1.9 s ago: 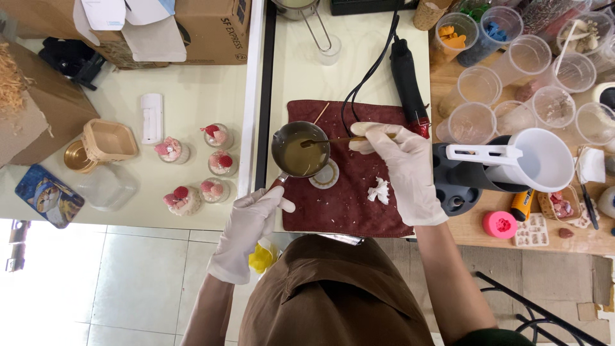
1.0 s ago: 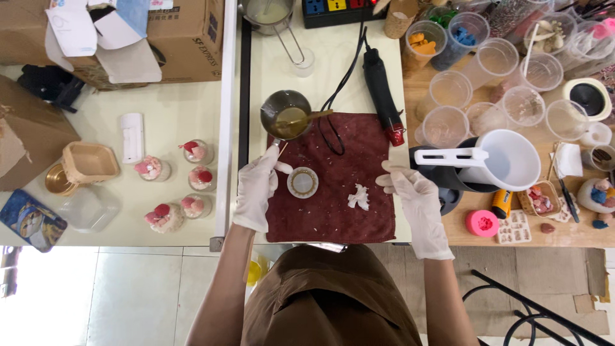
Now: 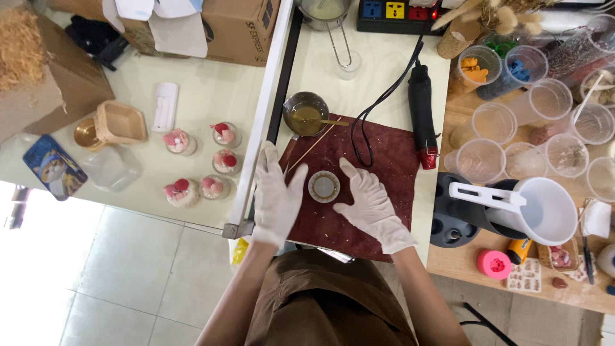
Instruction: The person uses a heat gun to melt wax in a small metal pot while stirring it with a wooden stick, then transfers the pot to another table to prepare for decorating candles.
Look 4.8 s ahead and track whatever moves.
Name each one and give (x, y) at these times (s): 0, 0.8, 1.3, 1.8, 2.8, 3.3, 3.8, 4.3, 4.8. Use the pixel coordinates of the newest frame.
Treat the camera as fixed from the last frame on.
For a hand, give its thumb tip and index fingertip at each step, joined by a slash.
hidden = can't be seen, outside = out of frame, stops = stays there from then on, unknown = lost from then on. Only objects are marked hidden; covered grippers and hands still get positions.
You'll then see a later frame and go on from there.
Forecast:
small round white tart mold: (324, 186) (320, 185) (297, 182) (222, 206) (110, 229) (149, 224) (147, 220) (131, 213) (152, 206)
left hand: (304, 167)/(268, 144) (321, 204)/(301, 175) (303, 211)/(274, 171) (216, 243)/(201, 204) (101, 244)/(98, 218) (137, 241)/(139, 217) (135, 236)/(130, 208) (132, 232)/(123, 207) (151, 221)/(141, 207)
right hand: (336, 209)/(345, 160) (329, 203)/(323, 166) (311, 204)/(297, 160) (252, 227)/(232, 182) (113, 248)/(111, 213) (150, 242)/(158, 211) (159, 242)/(172, 239) (168, 231)/(170, 219) (172, 222)/(178, 199)

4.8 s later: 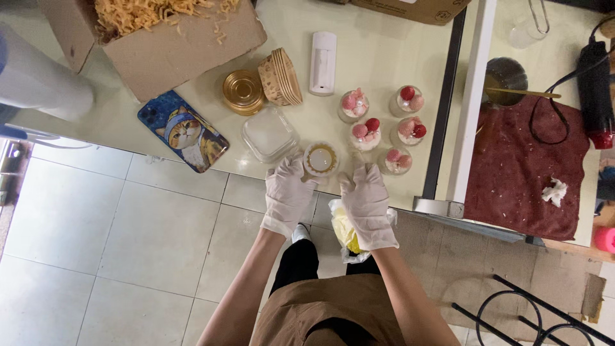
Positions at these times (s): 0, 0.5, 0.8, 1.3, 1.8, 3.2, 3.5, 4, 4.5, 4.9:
small metal pot with wooden handle: (504, 81) (504, 81) (504, 81) (504, 81) (519, 75) (323, 136) (329, 126) (275, 117) (193, 137) (226, 132)
long gold spoon: (523, 92) (523, 92) (523, 92) (523, 92) (523, 92) (361, 155) (369, 156) (305, 145) (238, 157) (262, 154)
small round white tart mold: (321, 160) (325, 158) (334, 160) stops
clear plastic container: (269, 135) (269, 135) (269, 135) (269, 135) (269, 135) (269, 135) (269, 135) (273, 114) (278, 93) (289, 65)
left hand: (321, 177)/(306, 159) (328, 179)/(306, 151) (336, 200)/(314, 170) (540, 173)/(509, 135) (510, 115)/(495, 125) (291, 176)/(278, 178) (297, 167)/(287, 166) (245, 170)/(243, 178) (167, 193)/(174, 207) (200, 181)/(206, 192)
right hand: (343, 179)/(353, 154) (361, 205)/(364, 182) (401, 228)/(401, 205) (569, 190)/(558, 175) (590, 155)/(575, 145) (408, 155)/(400, 152) (417, 157)/(408, 155) (336, 172)/(358, 151) (263, 129)/(293, 98) (311, 145)/(320, 108)

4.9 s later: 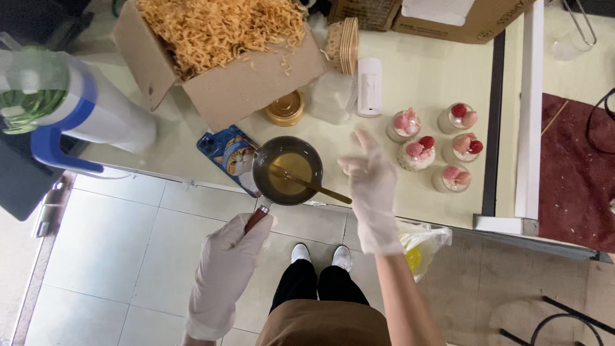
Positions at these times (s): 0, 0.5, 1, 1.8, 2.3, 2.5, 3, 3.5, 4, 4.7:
small metal pot with wooden handle: (287, 171) (375, 155) (369, 154) (362, 154) (370, 158) (370, 158) (362, 155) (360, 155) (366, 159) (357, 157)
long gold spoon: (312, 186) (374, 163) (400, 171) (426, 185) (393, 179) (390, 181) (418, 189) (426, 188) (385, 178) (414, 188)
left hand: (267, 220)/(270, 229) (337, 201)/(330, 196) (335, 199)/(326, 193) (329, 197)/(320, 194) (336, 199)/(327, 195) (335, 199)/(326, 196) (331, 198)/(320, 195) (328, 196)/(317, 194) (332, 200)/(322, 197) (325, 198)/(315, 196)
right hand: (358, 174)/(363, 137) (407, 180)/(409, 164) (449, 176)/(444, 171) (481, 197)/(476, 191) (436, 178)/(429, 172) (433, 179)/(427, 174) (468, 195)/(461, 194) (479, 198)/(474, 193) (431, 178)/(423, 177) (463, 195)/(454, 190)

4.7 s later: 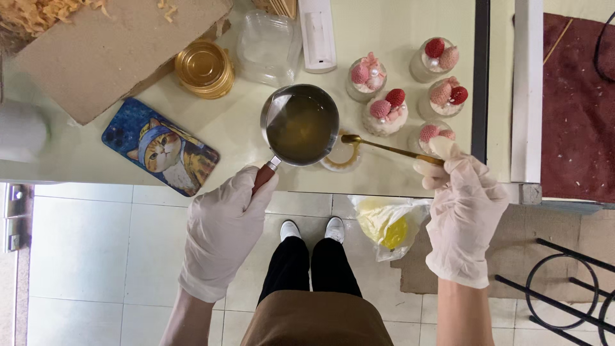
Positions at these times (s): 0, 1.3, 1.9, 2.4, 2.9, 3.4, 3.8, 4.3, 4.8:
small metal pot with wooden handle: (300, 125) (298, 124) (302, 128) (288, 119) (306, 129) (303, 127) (297, 120) (301, 121) (306, 124)
long gold spoon: (394, 150) (393, 142) (359, 141) (387, 149) (350, 134) (383, 145) (392, 151) (377, 133) (367, 138)
right hand: (456, 158)/(445, 150) (462, 147)/(454, 144) (421, 133)/(413, 133) (455, 151)/(443, 146) (400, 122)/(389, 119) (451, 137)/(437, 135) (456, 150)/(443, 148) (448, 131)/(435, 124) (424, 124)/(410, 126)

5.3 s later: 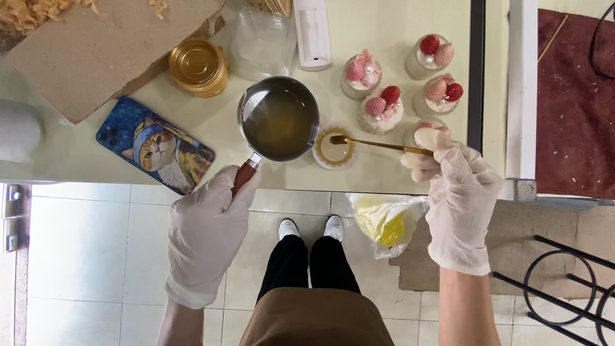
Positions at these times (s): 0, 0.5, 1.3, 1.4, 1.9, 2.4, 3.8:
small metal pot with wooden handle: (279, 119) (297, 123) (291, 119) (293, 120) (293, 121) (292, 118) (288, 117)
long gold spoon: (381, 145) (344, 133) (381, 135) (364, 131) (367, 137) (392, 140) (381, 138)
left hand: (256, 181)/(242, 174) (269, 182)/(255, 175) (263, 181)/(249, 171) (266, 182)/(250, 172) (266, 181)/(253, 166) (267, 179)/(252, 171) (263, 178)/(249, 175)
right hand: (442, 145)/(432, 139) (393, 118)/(381, 124) (453, 137)/(441, 136) (431, 130)/(418, 124) (430, 124)/(410, 124) (459, 145)/(446, 138) (453, 138)/(433, 129)

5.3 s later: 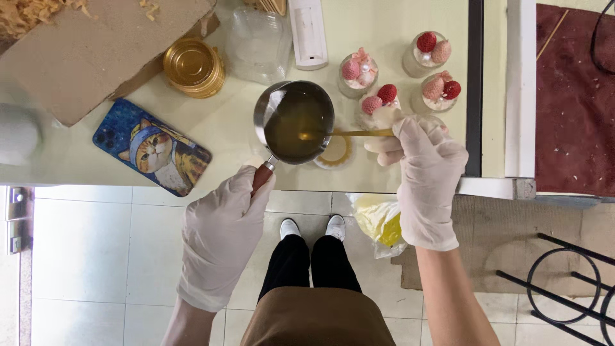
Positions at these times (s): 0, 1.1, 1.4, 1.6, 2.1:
long gold spoon: (349, 134) (347, 131) (376, 137) (386, 142) (354, 129)
right hand: (398, 118)/(388, 128) (397, 120)/(387, 120) (442, 123)/(424, 125) (462, 140)/(444, 141) (404, 120)/(393, 124)

